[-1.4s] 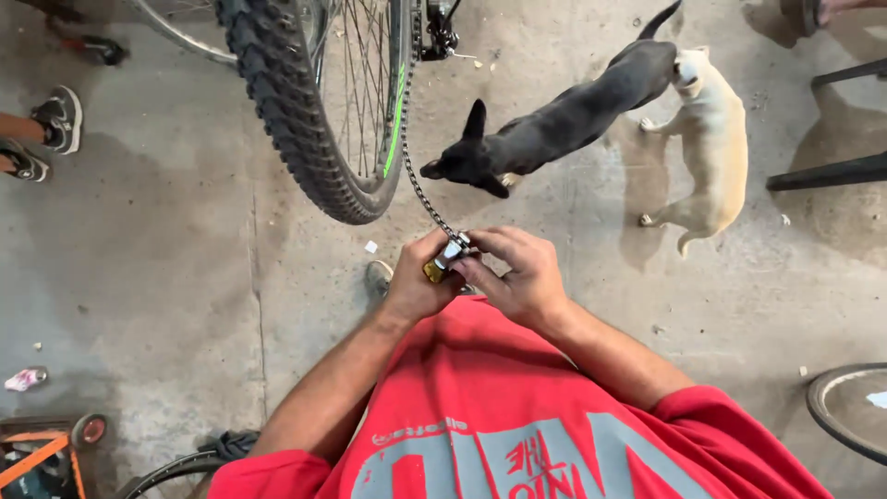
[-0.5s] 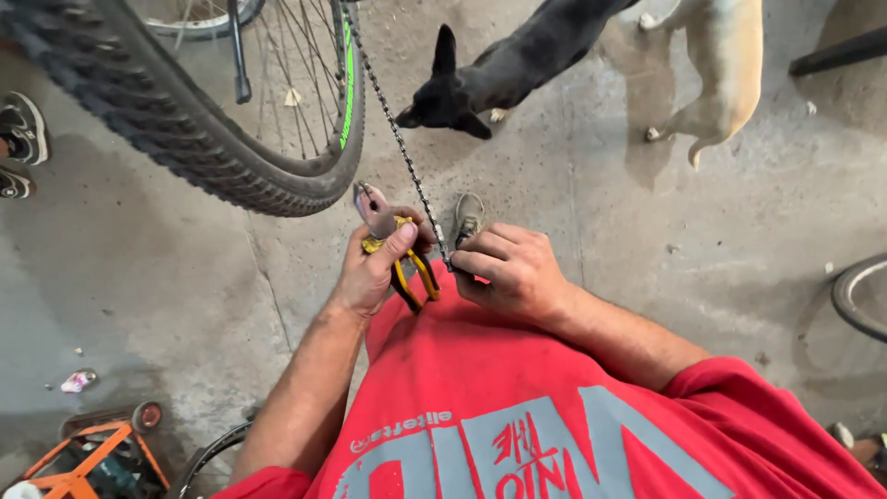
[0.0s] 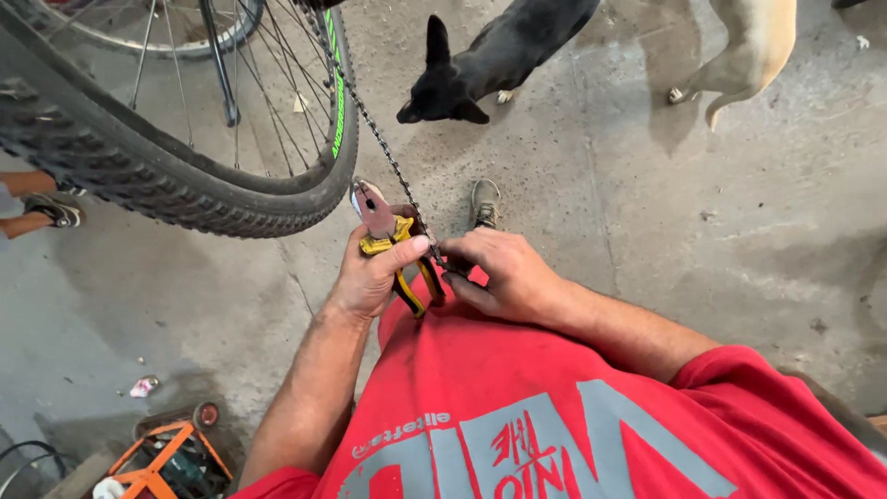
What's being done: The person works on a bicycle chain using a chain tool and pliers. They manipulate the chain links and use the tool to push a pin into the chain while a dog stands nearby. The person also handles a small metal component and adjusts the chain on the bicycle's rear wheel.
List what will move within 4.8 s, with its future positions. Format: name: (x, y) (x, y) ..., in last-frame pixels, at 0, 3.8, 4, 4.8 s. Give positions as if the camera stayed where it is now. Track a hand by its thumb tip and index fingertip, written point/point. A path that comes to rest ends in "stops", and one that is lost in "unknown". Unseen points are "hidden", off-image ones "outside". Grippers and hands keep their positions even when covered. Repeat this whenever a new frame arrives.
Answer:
yellow-handled pliers: (392, 241) outside stops
bicycle chain: (381, 141) (324, 14) (327, 28) (339, 89)
left hand: (433, 245)/(415, 214) outside unknown
right hand: (447, 270)/(440, 258) (416, 130)/(417, 120) (337, 121)/(350, 136) (398, 227)/(403, 209)

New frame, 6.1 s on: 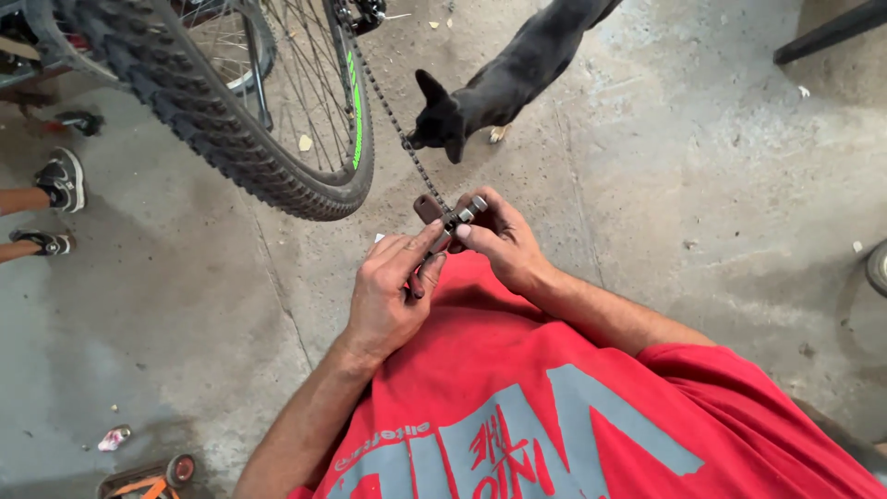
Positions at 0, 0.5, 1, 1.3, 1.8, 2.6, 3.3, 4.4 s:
metal chain breaker tool: (445, 236) (439, 204) (422, 209) (406, 212) (402, 237) (398, 231) (394, 230) (412, 205)
bicycle chain: (398, 128) (393, 128) (365, 121) (386, 146) (379, 120) (375, 119) (374, 117) (370, 106)
left hand: (440, 257)/(441, 225) (425, 227)/(425, 210) (420, 225)/(406, 223) (417, 229)/(401, 219) (420, 236)/(396, 229) (416, 233)/(390, 224) (415, 231)/(391, 222) (389, 249)/(388, 230)
right hand: (458, 229)/(456, 212) (456, 192)/(456, 176) (461, 190)/(459, 184) (444, 198)/(463, 207) (442, 225)/(457, 228) (441, 209)/(448, 212) (438, 186)/(462, 225) (421, 198)/(408, 206)

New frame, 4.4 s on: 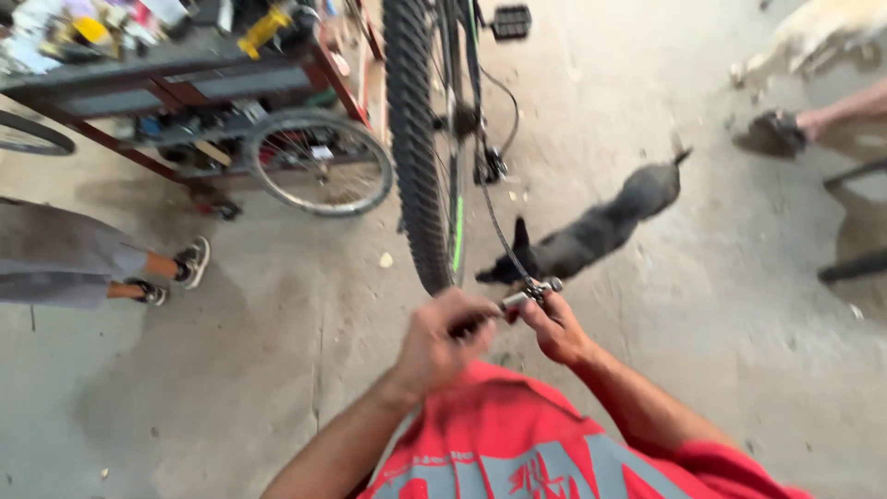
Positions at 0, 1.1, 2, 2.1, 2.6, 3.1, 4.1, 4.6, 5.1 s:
metal chain breaker tool: (516, 301) hidden (520, 298) (522, 294) (526, 290) (529, 300) (524, 309) (521, 308) (544, 300)
bicycle chain: (496, 229) hidden (512, 221) (519, 228) (519, 217) (514, 209) (512, 217) (496, 221) (496, 225)
left hand: (496, 326)/(501, 310) (475, 292)/(480, 312) (475, 290)/(515, 315) (482, 298)/(516, 320) (521, 335)/(516, 332) (537, 338)/(529, 326) (508, 325)/(506, 345) (526, 329)/(509, 315) (538, 328)/(528, 301)

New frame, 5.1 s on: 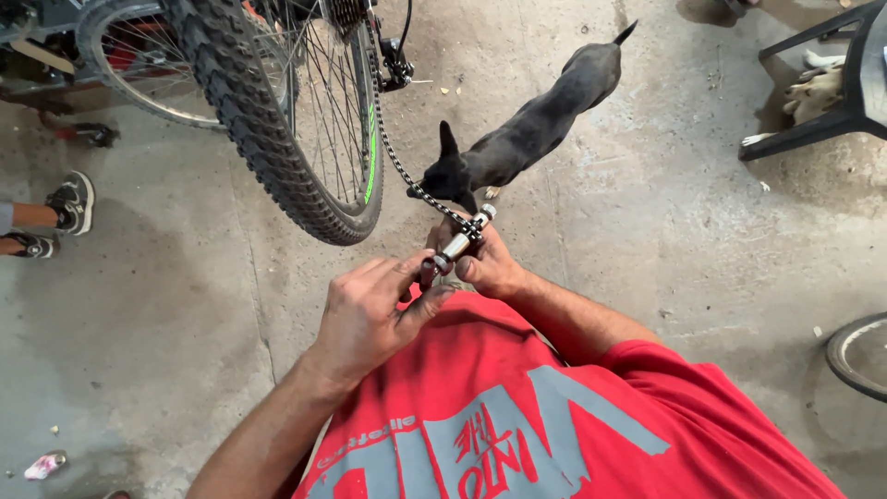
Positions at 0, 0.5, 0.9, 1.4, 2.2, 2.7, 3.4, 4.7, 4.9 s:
metal chain breaker tool: (455, 247) (452, 250) (443, 250) (428, 256) (419, 263) (420, 264) (405, 261) (441, 278) (467, 261)
bicycle chain: (392, 157) (398, 161) (417, 153) (410, 163) (401, 168) (407, 164) (398, 167) (438, 170) (436, 157)
left hand: (446, 285)/(433, 253) (443, 284)/(429, 233) (392, 268)/(399, 233) (373, 294)/(399, 244) (411, 297)/(411, 245) (430, 274)/(434, 260) (419, 264)/(416, 251) (449, 251)/(447, 256) (466, 239)/(484, 229)
right hand: (459, 271)/(438, 257) (450, 274)/(439, 254) (436, 270)/(436, 248) (425, 277)/(423, 260) (420, 286)/(419, 263) (450, 233)/(467, 262) (446, 248)/(442, 239) (483, 267)/(472, 254) (488, 268)/(475, 256)

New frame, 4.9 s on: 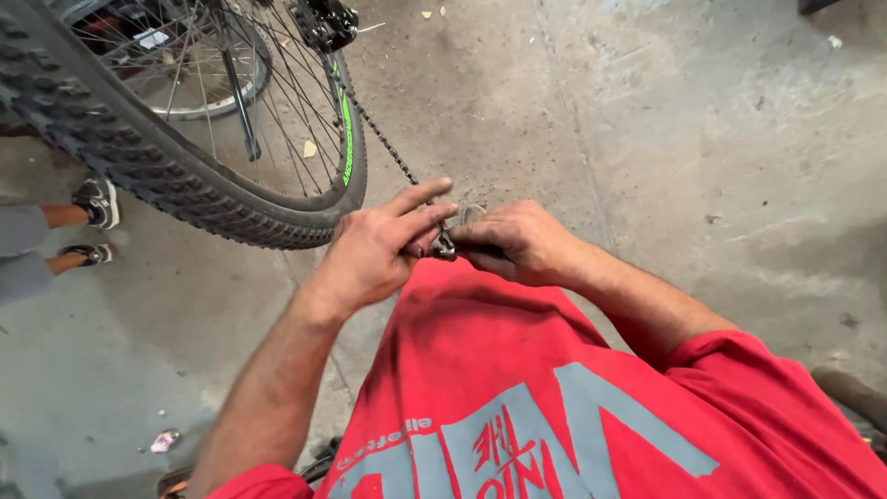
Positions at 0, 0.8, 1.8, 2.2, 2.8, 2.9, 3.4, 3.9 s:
metal chain breaker tool: (438, 249) (422, 260) (426, 254) (426, 243) (434, 236) (431, 232) (420, 244) (427, 245)
bicycle chain: (380, 136) (361, 136) (355, 125) (342, 127) (354, 120) (353, 117) (348, 124) (342, 127)
left hand: (433, 225)/(452, 208) (423, 247)/(426, 234) (423, 234)/(424, 226) (431, 207)/(436, 198) (434, 222)/(435, 210) (430, 218)/(431, 207) (420, 234)/(418, 222) (422, 232)/(420, 229)
right hand: (468, 248)/(451, 237) (438, 233)/(451, 235) (444, 238)/(436, 238) (455, 224)/(439, 228) (443, 220)/(441, 225) (449, 225)/(443, 229) (433, 235)/(427, 233) (431, 239)/(429, 243)

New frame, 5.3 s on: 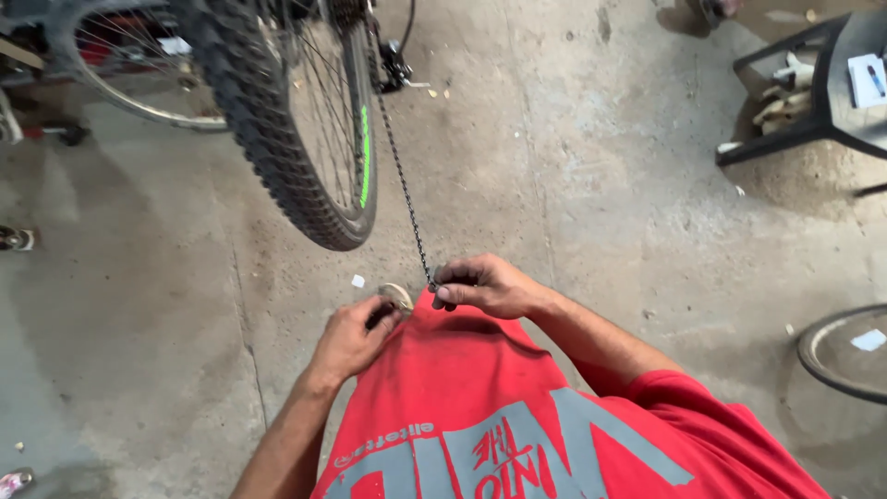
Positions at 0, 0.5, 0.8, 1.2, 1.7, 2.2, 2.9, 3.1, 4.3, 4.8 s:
metal chain breaker tool: (380, 313) (384, 278) (417, 237) (437, 186) (431, 194) (474, 170) (449, 132) (402, 129) (400, 7) outside
bicycle chain: (401, 173) (401, 161) (418, 143) (400, 133) (393, 154) (349, 9) outside outside (328, 49) (354, 33)
left hand: (399, 312)/(398, 302) (393, 275)/(390, 272) (417, 217)/(422, 230) (446, 174)/(443, 181) (438, 186)/(429, 180) (449, 171)/(464, 182) (411, 128)/(395, 155) (397, 118)/(368, 128) outside/(367, 8) outside
right hand: (441, 291)/(433, 291) (440, 254)/(437, 251) (466, 210)/(459, 207) (475, 186)/(461, 190) (458, 88)/(441, 92) outside outside outside outside outside

